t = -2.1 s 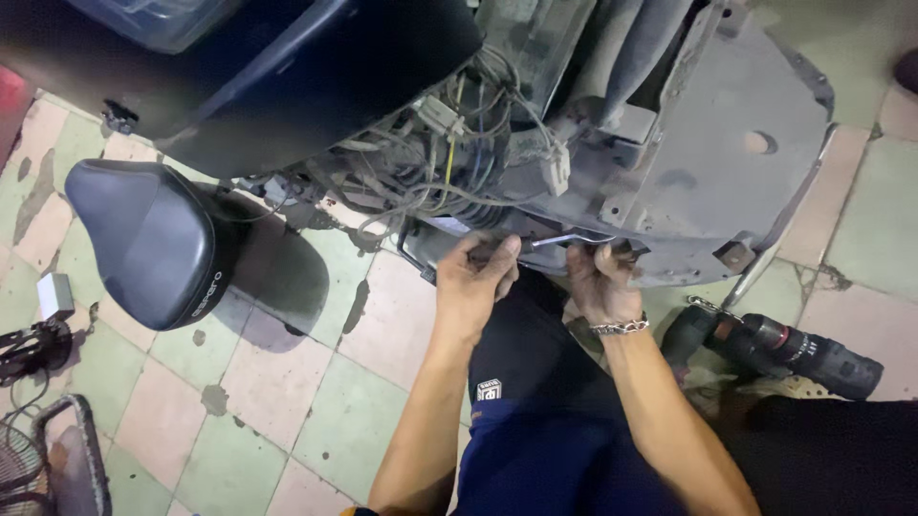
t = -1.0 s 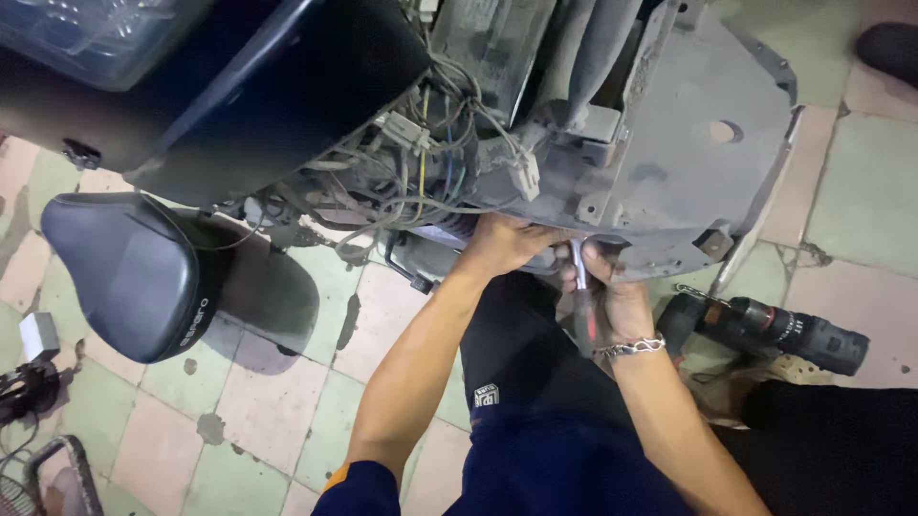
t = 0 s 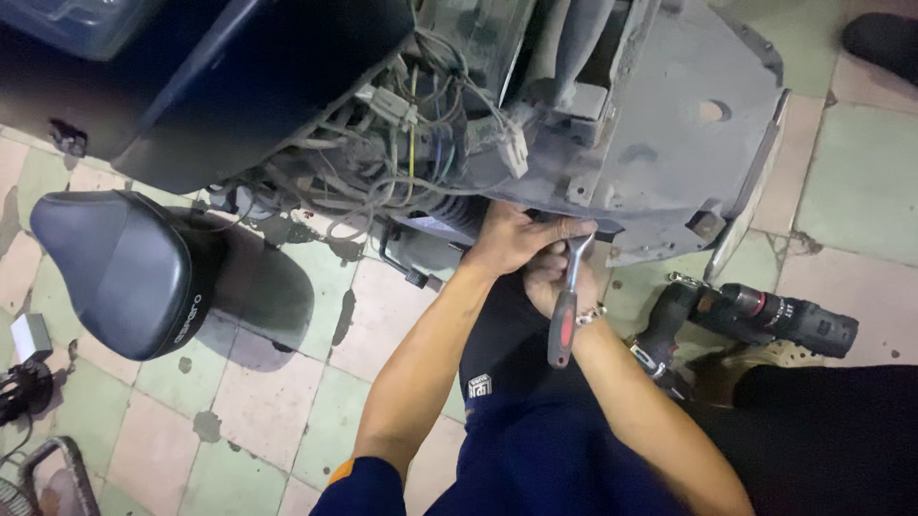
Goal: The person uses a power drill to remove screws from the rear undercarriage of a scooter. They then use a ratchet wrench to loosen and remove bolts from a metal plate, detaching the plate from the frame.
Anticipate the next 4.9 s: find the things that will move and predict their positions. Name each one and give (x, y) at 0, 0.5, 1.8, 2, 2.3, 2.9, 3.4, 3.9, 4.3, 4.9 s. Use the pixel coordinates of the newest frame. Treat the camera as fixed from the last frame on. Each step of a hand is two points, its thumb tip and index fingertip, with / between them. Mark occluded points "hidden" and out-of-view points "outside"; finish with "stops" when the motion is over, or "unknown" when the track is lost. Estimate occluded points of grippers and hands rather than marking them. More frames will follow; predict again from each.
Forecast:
ratchet wrench with red and black handle: (567, 297) (571, 279) (548, 313) (552, 329) (569, 355) (566, 355) (585, 362) (597, 323) (572, 331) (578, 334)
left hand: (588, 231)/(582, 200) (583, 215)/(576, 188) (560, 261)/(567, 243) (558, 279)/(563, 265) (562, 311)/(561, 295) (501, 289)/(484, 270) (458, 236)/(449, 232) (480, 280)/(482, 272) (529, 296)/(533, 285) (545, 300)/(545, 288)
right hand: (571, 237)/(563, 236) (586, 239)/(567, 228) (580, 276)/(565, 269) (576, 286)/(560, 283) (578, 309)/(558, 319) (551, 323)/(548, 328) (563, 339)/(561, 346) (572, 305)/(578, 307) (558, 320)/(562, 307) (556, 314)/(567, 306)

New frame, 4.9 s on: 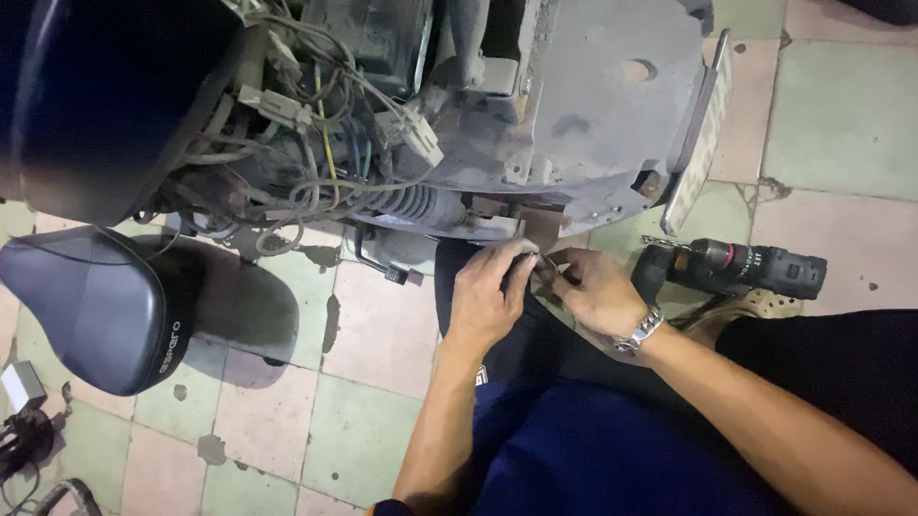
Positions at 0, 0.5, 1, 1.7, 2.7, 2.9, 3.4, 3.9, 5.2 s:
ratchet wrench with red and black handle: (571, 291) (567, 287) (529, 296) (537, 266) (535, 271) (539, 273) (537, 252) (543, 279) (536, 281)
left hand: (532, 261)/(530, 249) (525, 264)/(524, 249) (522, 229)/(521, 209) (521, 207)/(519, 190) (527, 210)/(529, 190) (530, 213)/(532, 193) (521, 205)/(521, 200) (524, 206)/(522, 194) (516, 216)/(531, 207)
right hand: (547, 276)/(556, 268) (554, 273)/(560, 263) (532, 259)/(522, 239) (545, 221)/(525, 219) (553, 218)/(537, 209) (553, 220)/(538, 209) (549, 212)/(535, 204) (549, 237)/(536, 231) (550, 228)/(534, 222)

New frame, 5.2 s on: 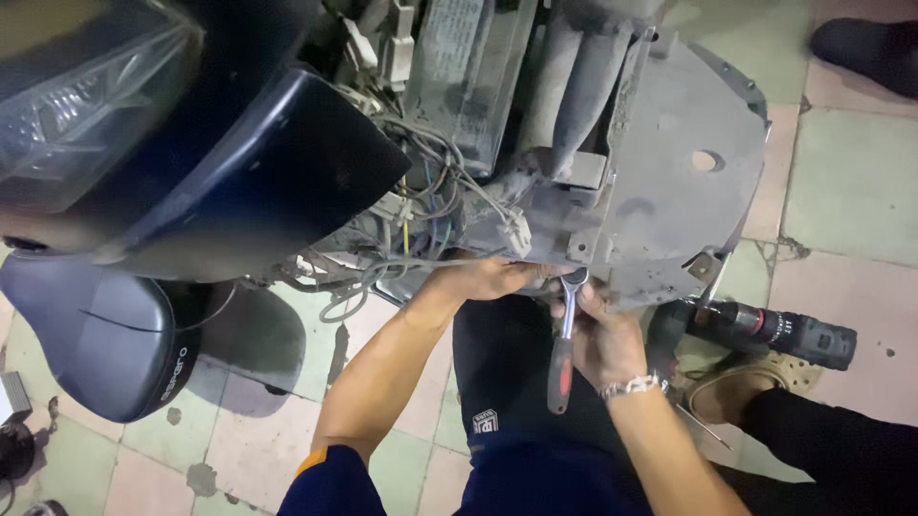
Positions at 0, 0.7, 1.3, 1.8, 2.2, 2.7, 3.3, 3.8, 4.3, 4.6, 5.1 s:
ratchet wrench with red and black handle: (564, 341) (562, 333) (504, 312) (523, 304) (533, 300) (597, 294) (619, 300) (536, 262) (616, 290) (542, 249) (558, 267)
left hand: (555, 273)/(571, 267) (558, 267)/(569, 256) (551, 270)/(554, 270) (541, 298)/(534, 269) (533, 302)/(529, 292) (576, 291)/(563, 277) (607, 280)/(575, 253) (529, 273)/(528, 269) (631, 322)/(606, 310) (531, 243)/(507, 239) (630, 233)/(602, 219)
right hand: (586, 290)/(569, 280) (579, 285)/(568, 277) (529, 304)/(509, 302) (536, 304)/(538, 276) (592, 249)/(551, 261) (589, 230)/(557, 239) (614, 213)/(596, 226) (614, 231)/(587, 220) (617, 225)/(594, 208) (615, 222)/(595, 203) (609, 226)/(588, 207)

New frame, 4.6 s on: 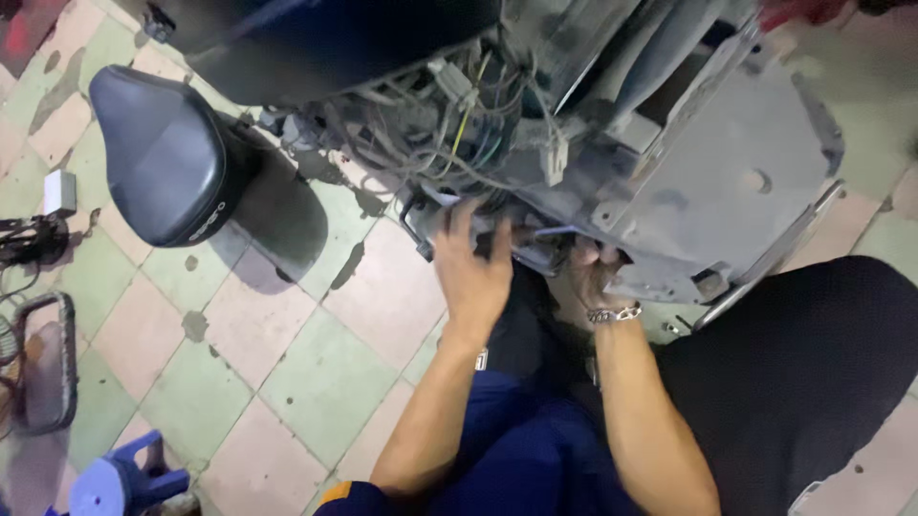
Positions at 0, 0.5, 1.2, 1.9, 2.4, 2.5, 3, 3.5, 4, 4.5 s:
ratchet wrench with red and black handle: (524, 235) (531, 256) (605, 312) (524, 277) (519, 267) (569, 326) (537, 298) (613, 325) (561, 322) (536, 288)
left hand: (511, 223)/(492, 213) (601, 245)/(581, 224) (585, 251)/(585, 231) (557, 254)/(567, 249) (555, 263)/(563, 268) (562, 256)/(573, 248) (568, 260)/(591, 267) (563, 266)/(581, 258) (567, 263)/(584, 256) (576, 259)/(591, 250)
right hand: (600, 235)/(591, 213) (592, 237)/(583, 215) (593, 242)/(581, 222) (586, 260)/(574, 240) (579, 269)/(568, 248) (581, 267)/(570, 247) (583, 268)/(572, 248) (590, 265)/(580, 245) (583, 271)/(575, 251) (585, 275)/(581, 254)

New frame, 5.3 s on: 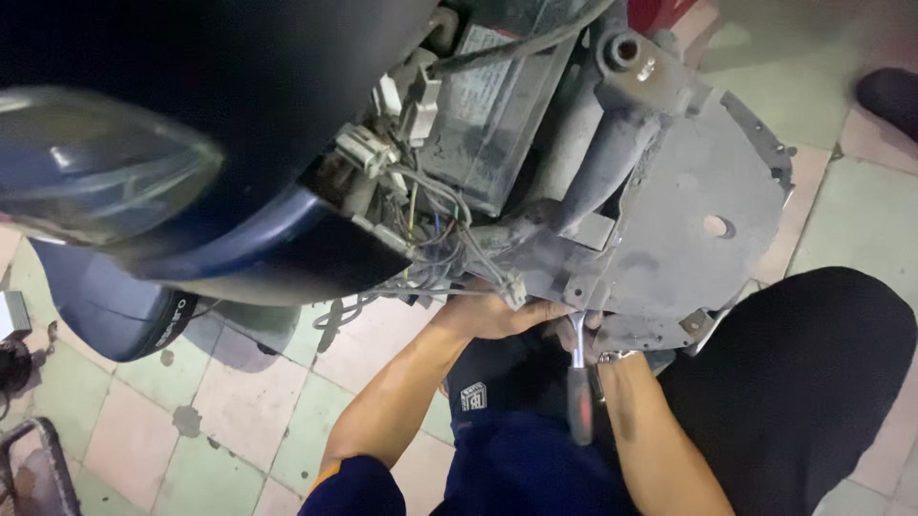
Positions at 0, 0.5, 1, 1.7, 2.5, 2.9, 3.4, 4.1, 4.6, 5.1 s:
ratchet wrench with red and black handle: (578, 370) (581, 369) (565, 361) (525, 319) (522, 323) (524, 320) (549, 349) (512, 298) (514, 309) (515, 328)
left hand: (568, 313)/(576, 302) (560, 310)/(564, 299) (575, 302)/(588, 292) (577, 293)/(576, 294) (567, 303)/(587, 293) (514, 338)/(506, 300) (544, 383)/(533, 371) (512, 302)/(514, 292) (536, 309)/(534, 300) (497, 311)/(536, 293)
right hand: (573, 301)/(564, 279) (572, 310)/(562, 287) (567, 311)/(560, 286) (565, 315)/(556, 292) (580, 313)/(558, 288) (594, 299)/(565, 279) (590, 291)/(570, 268) (585, 292)/(574, 268) (586, 289)/(584, 261) (586, 299)/(571, 281)

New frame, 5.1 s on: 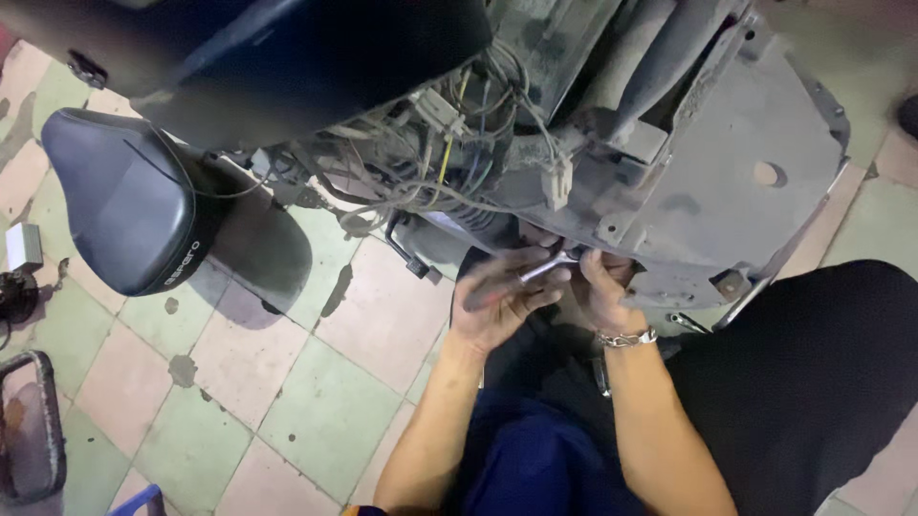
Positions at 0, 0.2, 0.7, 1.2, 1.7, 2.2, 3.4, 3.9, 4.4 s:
ratchet wrench with red and black handle: (519, 280) (526, 302) (533, 307) (532, 312) hidden hidden hidden hidden hidden
left hand: (504, 259)/(542, 248) (538, 270)/(560, 264) (551, 287)/(557, 288) (543, 283)/(551, 277) (596, 318)/(590, 311) (554, 232)/(565, 203) (545, 198)/(566, 194) (560, 214)/(573, 196) (549, 199)/(585, 207)
right hand: (589, 255)/(576, 239) (576, 258)/(563, 249) (589, 227)/(585, 212) (552, 270)/(561, 251) (582, 248)/(586, 246) (587, 272)/(589, 237) (625, 281)/(599, 284) (624, 277)/(601, 261) (622, 283)/(597, 274)

